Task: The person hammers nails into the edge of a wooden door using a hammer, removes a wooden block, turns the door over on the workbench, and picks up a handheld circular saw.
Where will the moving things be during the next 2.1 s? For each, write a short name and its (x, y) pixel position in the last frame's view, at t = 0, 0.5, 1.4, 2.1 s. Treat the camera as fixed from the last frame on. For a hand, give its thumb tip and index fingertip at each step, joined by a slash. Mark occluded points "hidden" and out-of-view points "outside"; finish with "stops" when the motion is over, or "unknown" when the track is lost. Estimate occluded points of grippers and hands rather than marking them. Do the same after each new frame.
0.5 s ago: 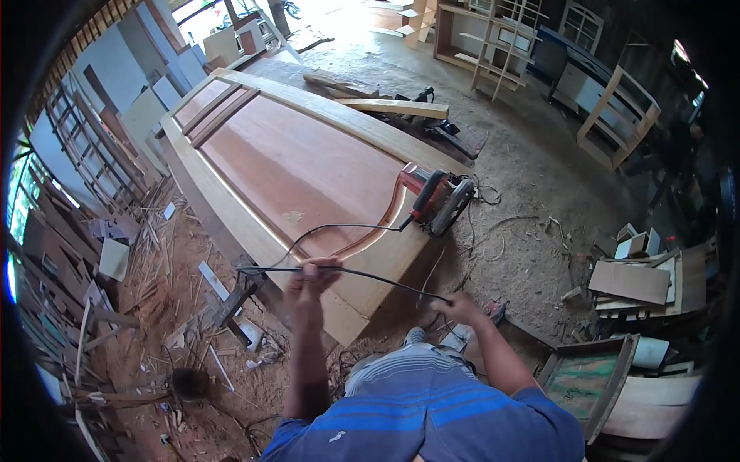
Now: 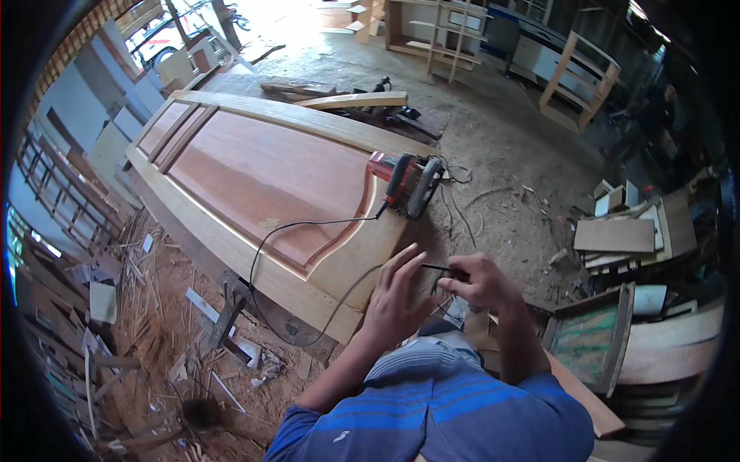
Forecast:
black power cord: (376, 268) (446, 266) (392, 256) (365, 275)
left hand: (435, 285)/(425, 264) (417, 279)/(414, 289) (395, 269)/(384, 266) (349, 293)/(347, 290)
right hand: (446, 282)/(456, 280) (507, 228)/(518, 227) (421, 213)/(416, 199) (380, 177)/(393, 165)

